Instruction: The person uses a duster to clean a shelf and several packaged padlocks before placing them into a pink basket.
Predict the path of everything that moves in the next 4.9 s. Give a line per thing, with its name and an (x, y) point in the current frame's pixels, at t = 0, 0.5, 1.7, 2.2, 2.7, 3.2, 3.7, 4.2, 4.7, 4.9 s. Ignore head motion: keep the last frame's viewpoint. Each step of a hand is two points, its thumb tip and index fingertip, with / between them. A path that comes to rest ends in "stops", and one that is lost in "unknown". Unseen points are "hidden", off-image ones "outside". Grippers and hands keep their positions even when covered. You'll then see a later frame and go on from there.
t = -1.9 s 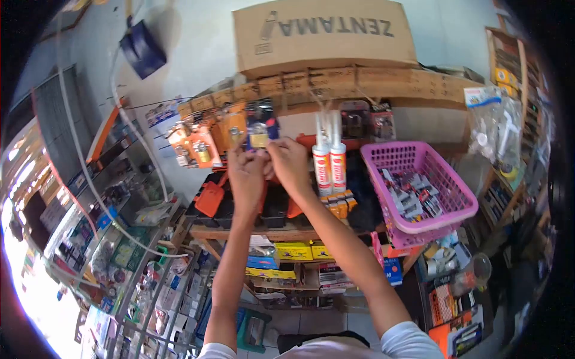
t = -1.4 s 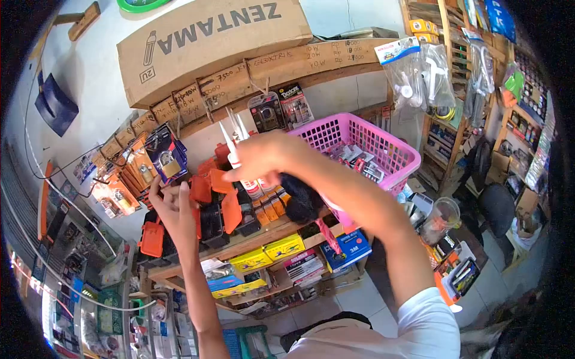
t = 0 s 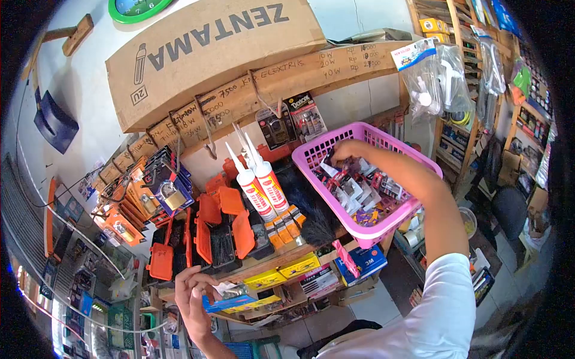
brass padlock on blue card: hidden hidden (321, 292) (282, 296) (258, 289) (235, 298) (212, 306) (209, 305) (211, 299) (212, 297)
black feather duster with pink handle: (314, 220) (314, 220) (314, 220) (311, 218) (314, 242) (268, 304) (252, 307) (251, 304) (253, 306) (262, 291)
left hand: (193, 286)/(195, 267) (225, 287)/(227, 270) (303, 277)/(323, 274) (260, 284)/(281, 276) (233, 282)/(254, 270) (222, 274)/(234, 260) (194, 291)/(205, 277) (186, 290)/(199, 275) (184, 287)/(198, 272) (184, 290)/(200, 279)
right hand: (335, 166)/(338, 165) (363, 163)/(363, 156) (359, 287)/(360, 278) (350, 247)/(333, 253) (337, 309)/(333, 301) (334, 334)/(328, 325) (321, 335)/(313, 326) (318, 332)/(313, 331) (323, 327)/(317, 327) (329, 320)/(323, 321)

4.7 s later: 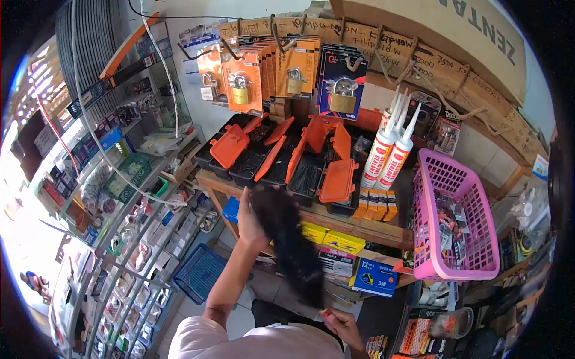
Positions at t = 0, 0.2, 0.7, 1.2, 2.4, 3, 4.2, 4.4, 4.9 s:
brass padlock on blue card: (266, 220) (269, 218) (257, 198) hidden (313, 236) (319, 270) (347, 93) (352, 98) (333, 96)
black feather duster with pink handle: (292, 251) (313, 245) (294, 249) (300, 250) (407, 225) (402, 221) stops
left hand: (246, 188)/(276, 184) (244, 192)/(272, 192) (241, 191)/(272, 184) (245, 199)/(289, 192) (304, 217)/(320, 214) (312, 251)/(319, 253) (324, 88)/(341, 112) (330, 96)/(346, 115) (333, 115)/(337, 127)
right hand: (331, 315)/(323, 311) (345, 314)/(335, 310) (338, 313)/(333, 304) (340, 313)/(335, 304) (404, 279)/(404, 263) (348, 295)/(337, 291) (373, 117)/(367, 122) (377, 120)/(371, 125) (395, 210)/(419, 159)

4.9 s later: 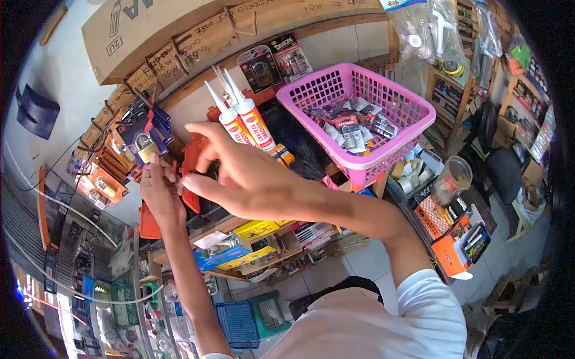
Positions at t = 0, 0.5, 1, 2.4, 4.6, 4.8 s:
black feather duster with pink handle: (308, 164) (308, 164) (308, 164) (308, 164) (273, 257) (268, 263)
left hand: (151, 156)/(164, 158) (157, 156)/(172, 153) (189, 223)/(203, 216) (289, 234)/(323, 228) (217, 241)/(234, 227) (219, 244)/(235, 228)
right hand: (194, 185)/(199, 130) (351, 106)/(356, 100) (387, 137)/(396, 128) (326, 248)/(338, 237) (336, 292)/(329, 280) (334, 292)/(325, 281)

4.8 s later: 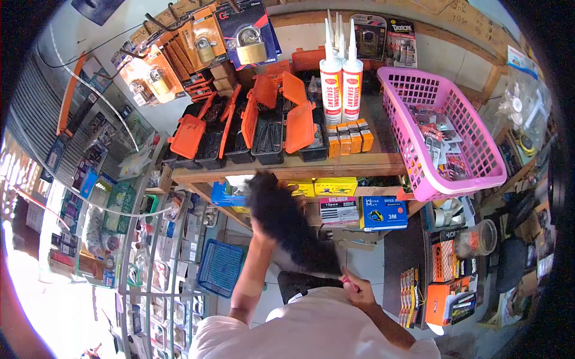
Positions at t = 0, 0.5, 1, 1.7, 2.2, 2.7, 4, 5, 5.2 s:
brass padlock on blue card: hidden (262, 195) (259, 198) (263, 196) (286, 191) hidden (281, 191) (268, 200) (271, 200)
black feather duster with pink handle: (295, 230) (303, 218) (298, 223) (303, 216) (294, 228) (306, 214) (293, 234) (337, 188) (398, 156)
left hand: (262, 192)/(285, 182) (259, 190)/(284, 181) (258, 188)/(279, 178) (257, 186)/(276, 175) (270, 187)/(290, 176) (269, 179)/(286, 166) (251, 195)/(266, 175) (248, 194)/(265, 182) (251, 193)/(269, 181)
right hand: (342, 287)/(340, 272) (342, 283)/(340, 269) (342, 281)/(339, 268) (346, 276)/(344, 262) (343, 278)/(339, 271) (353, 275)/(347, 264) (349, 279)/(341, 276) (375, 265)/(365, 258) (408, 228)/(397, 215)

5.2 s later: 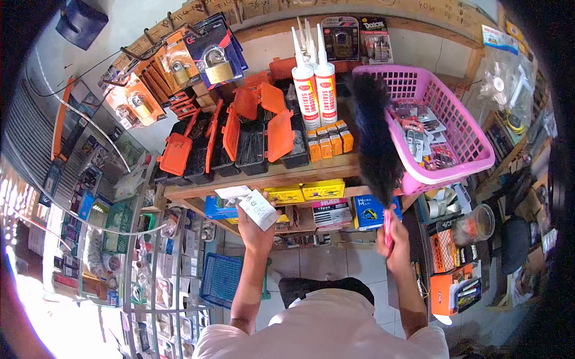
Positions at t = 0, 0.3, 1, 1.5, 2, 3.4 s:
brass padlock on blue card: (259, 209) (259, 212) (301, 236) (238, 123) (207, 68) (217, 66)
black feather duster with pink handle: (378, 153) (366, 139) (367, 148) stops
left hand: (238, 204)/(255, 191) (238, 204)/(257, 192) (290, 215)/(291, 211) (205, 102)/(208, 105) (170, 55)/(187, 68) (225, 103)/(242, 131)
right hand: (396, 223)/(385, 211) (391, 180)/(381, 179) (336, 261)/(336, 243) (241, 116)/(267, 130) (199, 40)/(214, 63) (404, 112)/(406, 115)

